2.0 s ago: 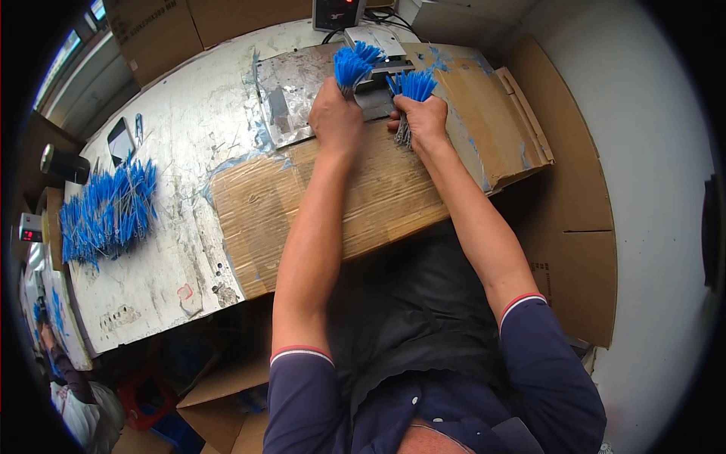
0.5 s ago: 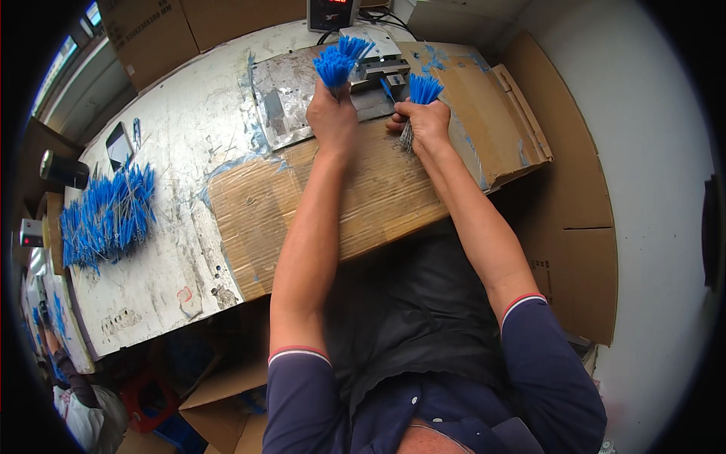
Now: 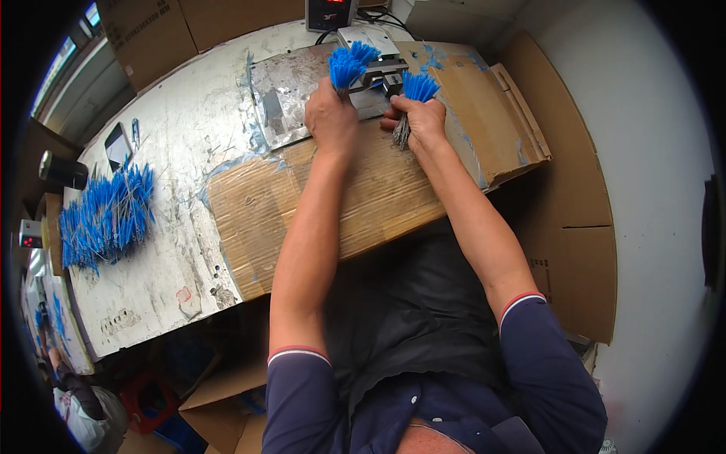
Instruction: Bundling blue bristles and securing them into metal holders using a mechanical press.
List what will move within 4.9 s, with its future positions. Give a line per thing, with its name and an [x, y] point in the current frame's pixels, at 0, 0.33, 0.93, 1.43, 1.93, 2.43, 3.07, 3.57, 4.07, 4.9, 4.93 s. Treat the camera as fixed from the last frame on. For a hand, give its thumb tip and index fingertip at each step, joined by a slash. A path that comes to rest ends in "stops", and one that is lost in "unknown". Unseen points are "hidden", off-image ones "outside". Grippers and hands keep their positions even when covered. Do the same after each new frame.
large bundle of blue-tipped wires: [349, 69] [363, 75] [364, 77] [349, 69] [365, 74] [366, 78] [348, 70] [350, 70] [358, 73] [346, 68] [346, 68]
right hand: [392, 99]/[398, 98] [399, 99]/[400, 99] [394, 109]/[398, 113] [385, 98]/[391, 101] [391, 100]/[394, 97] [392, 106]/[397, 106] [384, 104]/[391, 105] [383, 95]/[389, 98] [390, 100]/[396, 99] stops

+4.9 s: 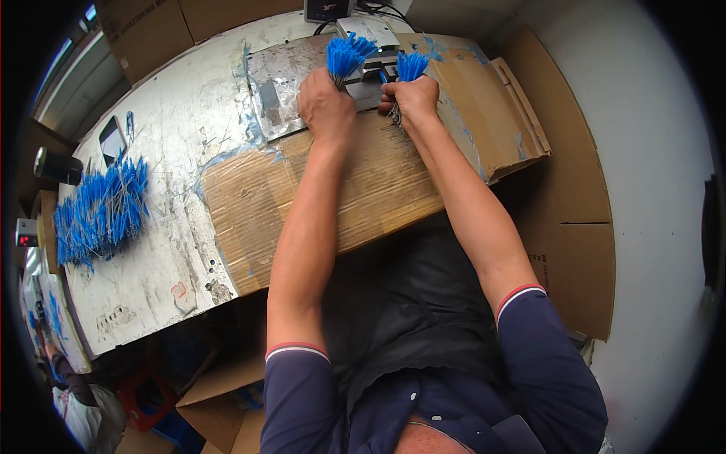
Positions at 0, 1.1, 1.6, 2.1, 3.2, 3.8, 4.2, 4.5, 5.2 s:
large bundle of blue-tipped wires: [345, 59] [354, 62] [350, 59] [307, 59] [327, 59] [361, 65] [364, 67] [336, 59] [356, 66]
small bundle of blue-tipped wires: [408, 81] [410, 92] [404, 86] [423, 90] [411, 87] stops
left hand: [333, 85]/[331, 79] [338, 89]/[338, 83] [342, 82]/[339, 79] [321, 68]/[315, 65] [334, 70]/[325, 67] [350, 83]/[344, 82] [345, 89]/[344, 85] [326, 84]/[325, 82] [340, 88]/[339, 85]
right hand: [383, 85]/[393, 86] [390, 93]/[394, 92] [386, 87]/[390, 89] [401, 82]/[402, 83] [388, 92]/[398, 92] [389, 98]/[395, 92] [392, 96]/[397, 92] [387, 92]/[395, 88] [395, 93]/[396, 92]

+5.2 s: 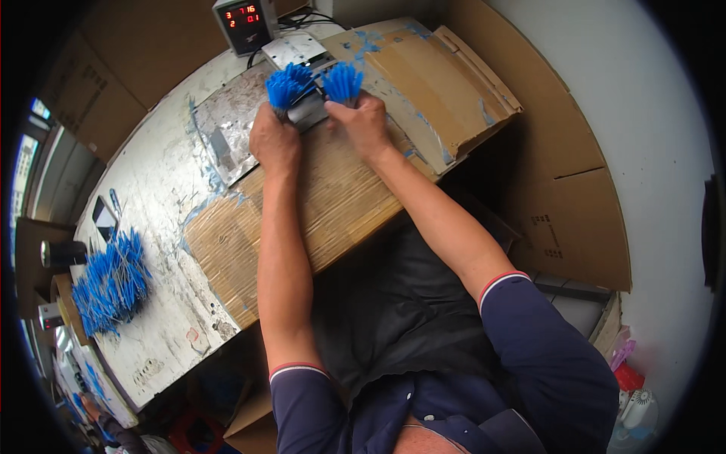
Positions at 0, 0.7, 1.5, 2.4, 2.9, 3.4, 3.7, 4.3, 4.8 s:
large bundle of blue-tipped wires: [287, 90] [253, 108] [230, 110] [282, 96] [270, 94] [272, 94] [252, 98] [288, 91] [295, 91]
small bundle of blue-tipped wires: [344, 95] [314, 97] [332, 98] [326, 100] [325, 102] [340, 101] [337, 95] [343, 95] [351, 100]
left hand: [279, 116]/[277, 113] [263, 121]/[252, 123] [249, 119]/[251, 117] [302, 109]/[298, 104] [292, 104]/[292, 101] [291, 102]/[292, 101] [269, 106]/[269, 106] [285, 113]/[277, 111] [288, 121]/[284, 114]
right hand: [329, 103]/[330, 102] [321, 113]/[320, 109] [318, 115]/[320, 110] [318, 117]/[318, 113] [317, 122]/[317, 113] [322, 118]/[324, 116] [324, 107]/[324, 109] [320, 100]/[326, 98] [325, 113]/[337, 106]

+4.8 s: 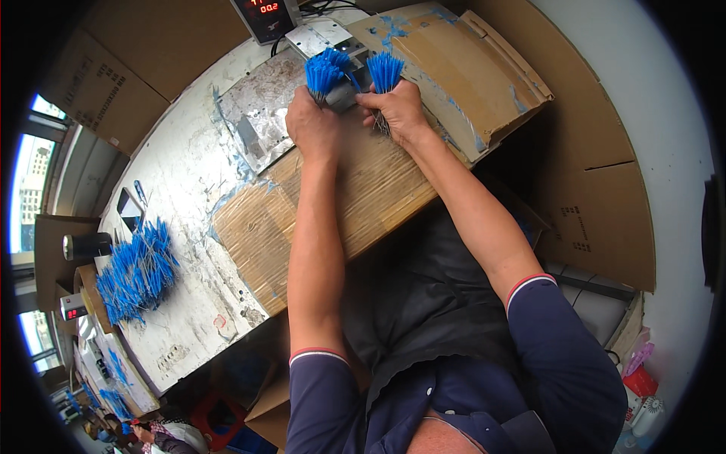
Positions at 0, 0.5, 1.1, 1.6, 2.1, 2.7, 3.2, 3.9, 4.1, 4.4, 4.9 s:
large bundle of blue-tipped wires: [324, 75] [300, 76] [320, 74] [311, 75] [301, 75] [305, 74] [323, 72] [304, 73] [304, 74] [309, 73] [322, 73]
small bundle of blue-tipped wires: [383, 84] [373, 77] [378, 77] [376, 82] [369, 79] [367, 75] [377, 77] [377, 73] [370, 69] [375, 70] [378, 81]
right hand: [357, 97]/[369, 90] [357, 93]/[365, 97] [362, 81]/[363, 80] [358, 95]/[362, 90] [354, 90]/[363, 91] [352, 81]/[358, 87] [359, 84]/[361, 84] [358, 85]/[360, 85] [352, 83]/[357, 82] [350, 77]/[356, 76] [355, 87]/[358, 84]

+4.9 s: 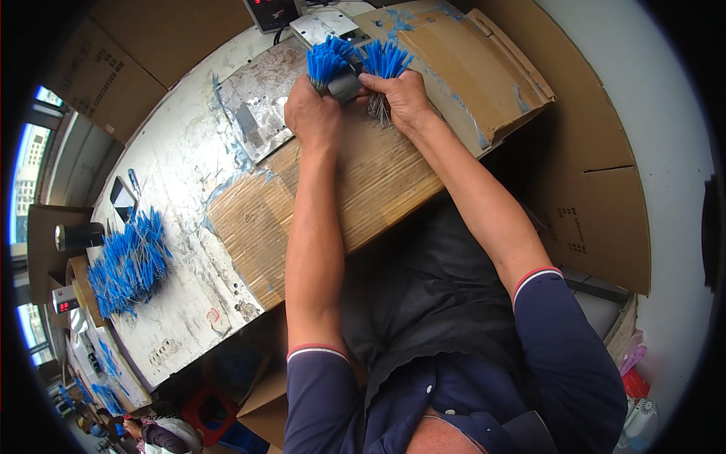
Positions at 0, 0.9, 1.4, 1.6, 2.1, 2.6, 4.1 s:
large bundle of blue-tipped wires: [327, 62] [296, 67] [277, 71] [285, 68] [294, 65] [276, 70] [320, 59]
small bundle of blue-tipped wires: [383, 73] [353, 78] [393, 73] [387, 74] [366, 78] [378, 68] [379, 72]
left hand: [319, 93]/[315, 85] [318, 74]/[315, 71] [303, 74]/[301, 75] [317, 74]/[315, 73] [323, 74]/[322, 72] [301, 75]/[303, 76] [316, 85]/[311, 80]
right hand: [360, 78]/[364, 75] [339, 93]/[346, 92] [369, 69]/[371, 77] [365, 71]/[365, 84] [353, 96]/[354, 91] [368, 82]/[371, 81] [361, 81]/[366, 78]

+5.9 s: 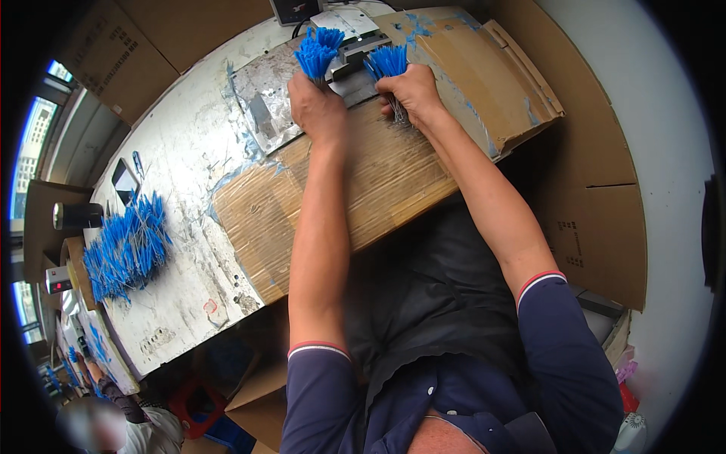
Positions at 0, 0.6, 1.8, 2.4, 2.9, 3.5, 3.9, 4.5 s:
large bundle of blue-tipped wires: [318, 57] [326, 54] [321, 57] [346, 58] [347, 59] [321, 58] [337, 58] [352, 60]
left hand: [317, 84]/[312, 75] [320, 79]/[315, 72] [324, 78]/[316, 77] [337, 80]/[329, 80] [338, 81]/[331, 80] [325, 81]/[315, 82] [334, 83]/[326, 82] [335, 90]/[334, 84]

